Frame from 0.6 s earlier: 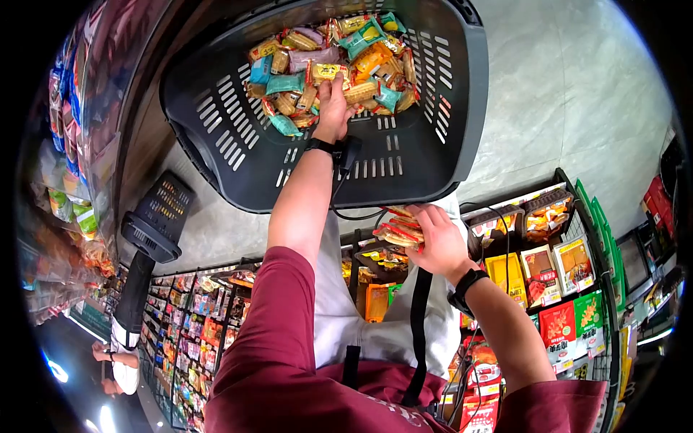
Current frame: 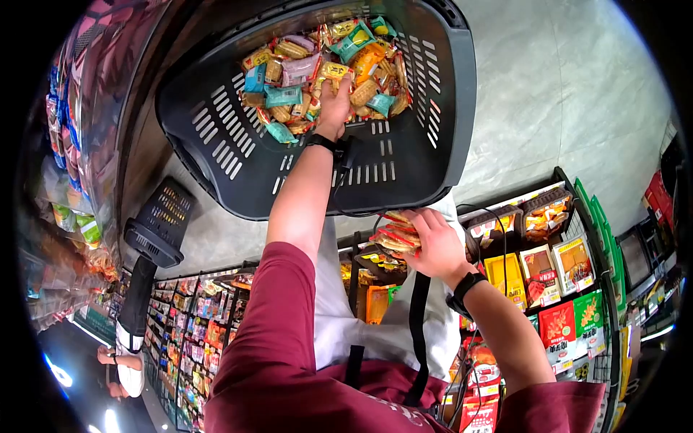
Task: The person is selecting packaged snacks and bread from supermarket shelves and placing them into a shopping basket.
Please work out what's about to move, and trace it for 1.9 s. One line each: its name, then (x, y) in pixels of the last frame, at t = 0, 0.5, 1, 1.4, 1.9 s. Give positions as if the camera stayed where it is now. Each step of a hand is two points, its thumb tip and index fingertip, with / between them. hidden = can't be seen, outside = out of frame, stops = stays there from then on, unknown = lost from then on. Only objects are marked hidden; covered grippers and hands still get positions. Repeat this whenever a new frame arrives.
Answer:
yellow-label snack packet: (335, 73) (340, 73) (299, 94) (322, 83) (327, 75)
left hand: (346, 75)/(333, 79) (352, 81)/(338, 81) (309, 97)/(315, 100) (330, 90)/(332, 89) (340, 79)/(338, 82)

